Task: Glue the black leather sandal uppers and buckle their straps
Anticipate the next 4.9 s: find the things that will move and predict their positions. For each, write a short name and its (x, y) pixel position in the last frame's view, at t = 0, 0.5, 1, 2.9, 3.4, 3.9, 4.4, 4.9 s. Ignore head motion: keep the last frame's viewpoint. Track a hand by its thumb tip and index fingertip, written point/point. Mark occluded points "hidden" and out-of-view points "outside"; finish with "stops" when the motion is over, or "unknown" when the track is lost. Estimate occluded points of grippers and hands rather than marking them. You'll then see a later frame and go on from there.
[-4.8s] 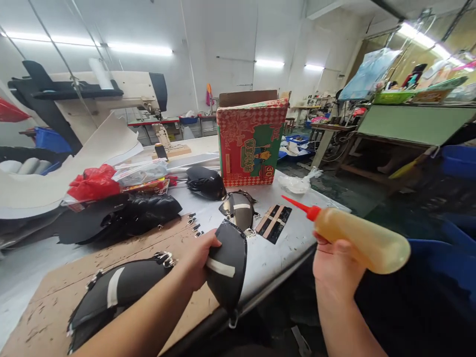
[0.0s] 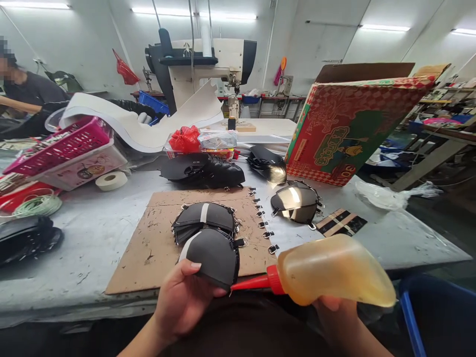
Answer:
glue squeeze bottle with red nozzle: (331, 272) (357, 255) (360, 233) hidden hidden hidden (474, 265) (378, 238)
black leather sandal upper with tape strip: (210, 257) (202, 244) (213, 265) (222, 252) (226, 248) (270, 214) (292, 204) (292, 204)
black leather sandal upper with tape strip: (205, 216) (205, 216) (205, 216) (205, 216) (205, 216) (205, 216) (205, 216) (215, 218)
left hand: (206, 263)/(216, 251) (190, 231)/(209, 224) (212, 260)/(223, 234) (222, 248)/(232, 217) (229, 239)/(240, 212) (288, 194)/(284, 188) (281, 175)/(269, 171) (203, 224)/(209, 211)
right hand: (318, 293)/(309, 265) (348, 271)/(337, 240) (356, 252)/(328, 221) unknown

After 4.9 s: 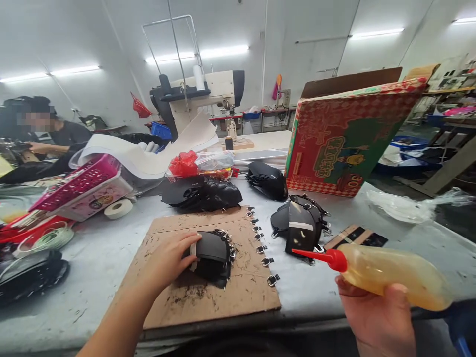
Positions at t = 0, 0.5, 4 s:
glue squeeze bottle with red nozzle: (390, 275) (364, 280) (326, 280)
black leather sandal upper with tape strip: (205, 250) (187, 256) (171, 352)
left hand: (196, 255)/(204, 239) (201, 271)/(199, 279) (188, 294)/(194, 287)
right hand: (393, 282)/(376, 258) (358, 281)/(347, 258) (330, 307)/(312, 253)

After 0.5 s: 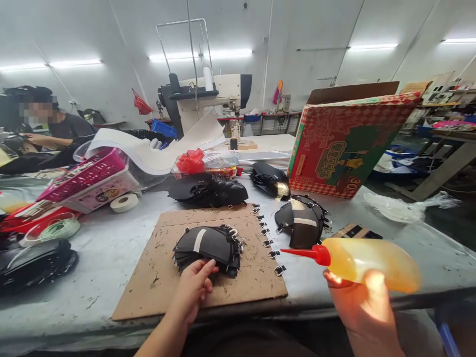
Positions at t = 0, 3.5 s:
glue squeeze bottle with red nozzle: (368, 263) (340, 257)
black leather sandal upper with tape strip: (202, 244) (202, 320)
left hand: (216, 257)/(212, 266) (212, 272)/(214, 269)
right hand: (364, 263)/(352, 246) (344, 277)/(325, 236)

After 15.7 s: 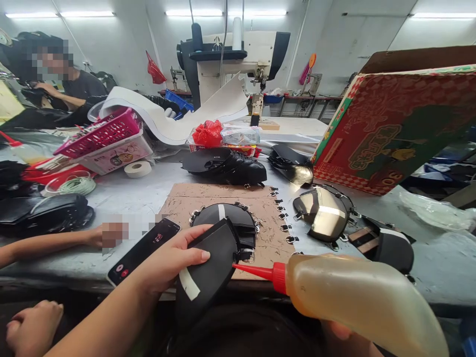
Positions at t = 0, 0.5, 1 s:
black leather sandal upper with tape strip: (206, 273) (211, 282) (268, 218)
left hand: (212, 256)/(219, 231) (220, 267)/(230, 243) (278, 198)/(275, 189)

